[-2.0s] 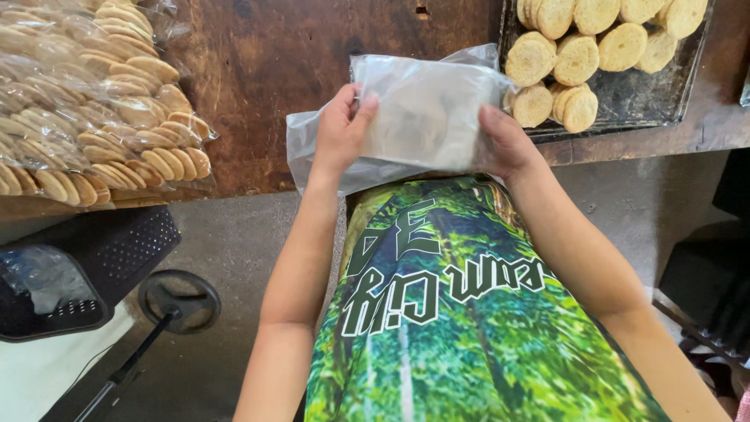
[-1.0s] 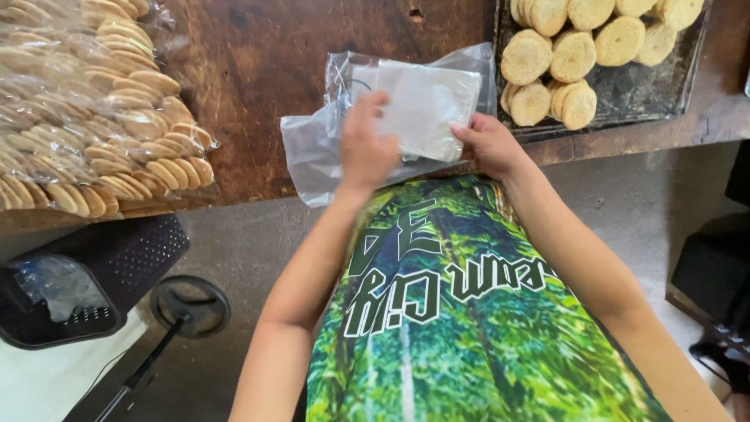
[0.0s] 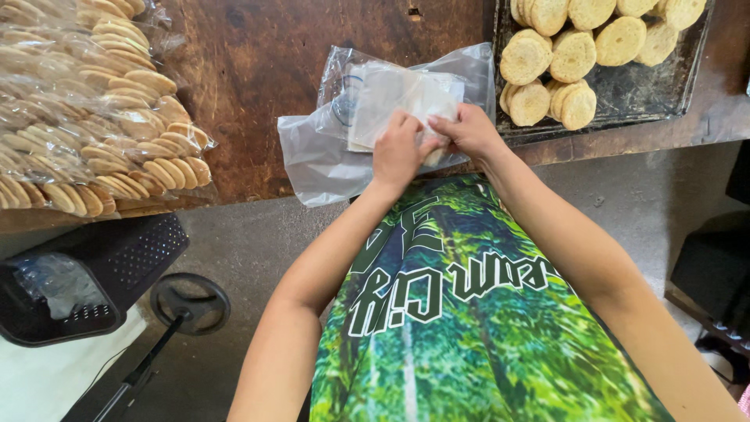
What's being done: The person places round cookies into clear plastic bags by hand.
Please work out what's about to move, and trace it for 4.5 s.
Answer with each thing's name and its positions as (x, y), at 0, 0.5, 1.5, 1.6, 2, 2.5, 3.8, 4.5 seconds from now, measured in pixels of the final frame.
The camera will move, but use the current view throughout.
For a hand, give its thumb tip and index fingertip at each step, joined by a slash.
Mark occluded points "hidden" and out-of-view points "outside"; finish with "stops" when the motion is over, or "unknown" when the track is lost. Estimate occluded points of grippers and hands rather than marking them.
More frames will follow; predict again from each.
clear plastic bag: hidden hidden hidden hidden (467, 59) (454, 95) (454, 118) (454, 126)
stack of round cookies: (575, 104) (575, 104) (575, 104) (575, 104) (575, 104) (575, 104) (565, 106) (559, 106)
left hand: (437, 142)/(420, 130) (429, 137)/(420, 136) (413, 133)/(406, 132) (413, 130)/(410, 126) (339, 74)/(390, 76) (410, 102)/(408, 123) (428, 132)/(448, 102) (428, 139)/(446, 108)
right hand: (433, 117)/(433, 123) (434, 138)/(428, 115) (469, 105)/(478, 77) (454, 128)/(466, 79) (491, 76)/(491, 75) (511, 81)/(554, 55) (568, 117)/(595, 94) (549, 109)/(569, 94)

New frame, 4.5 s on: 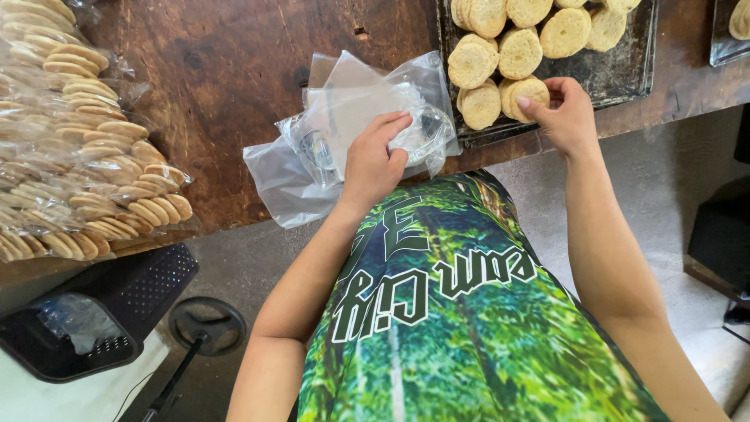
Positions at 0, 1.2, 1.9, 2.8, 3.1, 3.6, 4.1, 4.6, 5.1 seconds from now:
stack of clear plastic bags: (369, 115) (369, 115) (369, 115) (369, 115) (369, 115) (369, 115) (369, 115) (355, 134) (354, 134)
clear plastic bag: (420, 135) (403, 86) (342, 96) (88, 14) hidden hidden hidden hidden hidden
stack of round cookies: (527, 98) (420, 106) (371, 98) (103, 14) hidden hidden hidden hidden hidden
clear plastic bag: hidden hidden hidden hidden hidden hidden (338, 100) (333, 112) (250, 135)
left hand: (396, 150)/(409, 118) (416, 145)/(437, 91) (366, 113)/(328, 47) outside unknown
right hand: (521, 101)/(542, 84) (425, 106)/(453, 51) (395, 108)/(399, 87) (422, 107)/(423, 94) (406, 145)/(411, 134) (380, 138)/(380, 125) (380, 141)/(376, 119) (373, 139)/(369, 107) (367, 140)/(362, 100)

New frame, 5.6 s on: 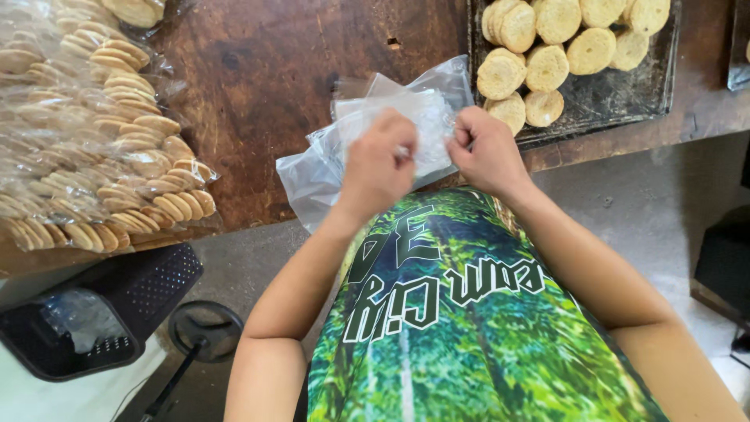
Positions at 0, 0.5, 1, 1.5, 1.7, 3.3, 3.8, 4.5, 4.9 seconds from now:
stack of clear plastic bags: (393, 123) (393, 123) (393, 123) (393, 123) (393, 123) (393, 123) (393, 123) (385, 134) (380, 135)
clear plastic bag: (424, 135) (412, 133) (408, 130) (443, 121) (443, 110) (288, 70) (236, 53) (164, 30) (164, 30)
stack of round cookies: (505, 113) (498, 113) (496, 123) (479, 124) (466, 132) (290, 86) (238, 62) (164, 28) (164, 28)
left hand: (408, 153)/(408, 151) (373, 147)/(390, 117) (372, 150)/(388, 116) (436, 149)/(443, 99) (452, 141)/(452, 90) (278, 76)/(275, 77) unknown
right hand: (445, 144)/(464, 143) (495, 129)/(517, 94) (485, 141)/(512, 101) (471, 140)/(501, 104) (451, 137)/(469, 105) (472, 129)/(492, 96) (442, 160)/(447, 144) (430, 137)/(444, 138) (435, 148)/(457, 146)

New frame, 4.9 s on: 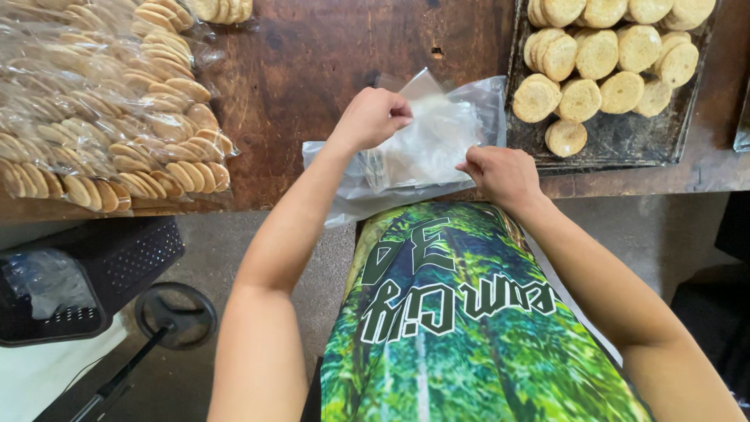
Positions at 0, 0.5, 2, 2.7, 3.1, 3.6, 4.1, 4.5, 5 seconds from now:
clear plastic bag: (431, 129) (425, 141) (465, 147) (441, 142) (436, 144) (434, 140) (469, 115) (462, 117) (453, 115)
stack of round cookies: (566, 137) (566, 137) (566, 137) (542, 136) (569, 140) (525, 104) (494, 138) (482, 132) (451, 123)
left hand: (414, 125)/(410, 100) (427, 146)/(419, 140) (441, 168)/(452, 164) (396, 138)/(412, 106) (393, 140)/(407, 106) (391, 142)/(403, 107) (455, 152)/(471, 102) (464, 179)/(505, 144) (433, 146)/(451, 84)
right hand: (457, 164)/(479, 166) (434, 137)/(429, 134) (459, 138)/(467, 132) (527, 145)/(556, 140) (551, 145)/(572, 144) (514, 117)/(539, 102) (477, 154)/(517, 122) (469, 146)/(511, 100) (466, 169)/(471, 127)

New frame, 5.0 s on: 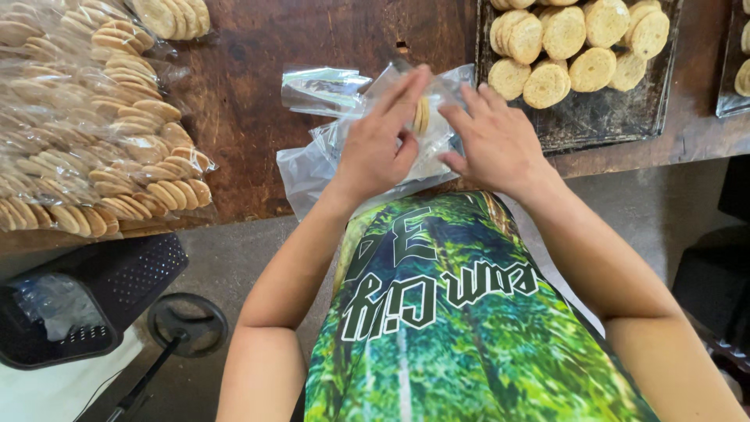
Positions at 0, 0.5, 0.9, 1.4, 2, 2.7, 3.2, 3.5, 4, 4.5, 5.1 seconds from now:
clear plastic bag: (428, 105) (434, 111) (349, 123) (260, 66) outside outside outside stops
stack of round cookies: (420, 115) (427, 140) (347, 136) (258, 74) outside outside outside stops
clear plastic bag: (325, 90) (325, 90) (325, 90) (325, 90) (325, 90) (325, 90) (325, 90) (328, 67) (423, 82) (434, 121) (463, 146)
left hand: (409, 138)/(419, 74) (431, 161)/(420, 126) (335, 103)/(330, 105) unknown
right hand: (446, 159)/(446, 116) (458, 113)/(496, 126) (443, 132)/(461, 105) (411, 142)/(420, 130) (242, 144)/(212, 105) (210, 104)/(196, 70) (441, 162)/(441, 145) (424, 154)/(423, 137) (441, 100)/(428, 104) (456, 117)/(466, 106) (486, 135)/(497, 131)

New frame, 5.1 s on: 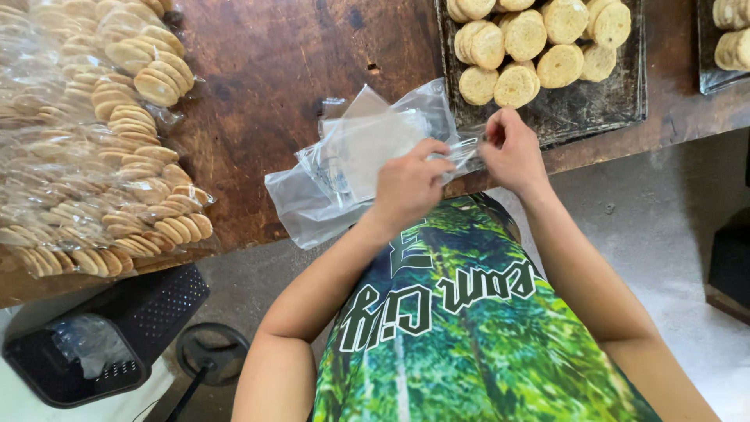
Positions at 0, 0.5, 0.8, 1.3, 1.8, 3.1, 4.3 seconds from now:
clear plastic bag: (459, 156) (412, 134) (410, 134) (455, 116) (433, 93) (406, 104) (143, 73)
stack of round cookies: (560, 66) (556, 63) (558, 59) (533, 100) (442, 121) (392, 126) (144, 71)
left hand: (434, 174)/(448, 166) (380, 160)/(394, 126) (380, 159)/(392, 124) (431, 138)/(444, 95) (447, 161)/(458, 109) (384, 121)/(393, 101) (142, 83)/(139, 86)
right hand: (482, 142)/(493, 136) (553, 67)/(581, 63) (553, 58)/(580, 60) (555, 98)/(540, 87) (456, 115)/(482, 87) (438, 127)/(470, 116) (416, 168)/(418, 157)

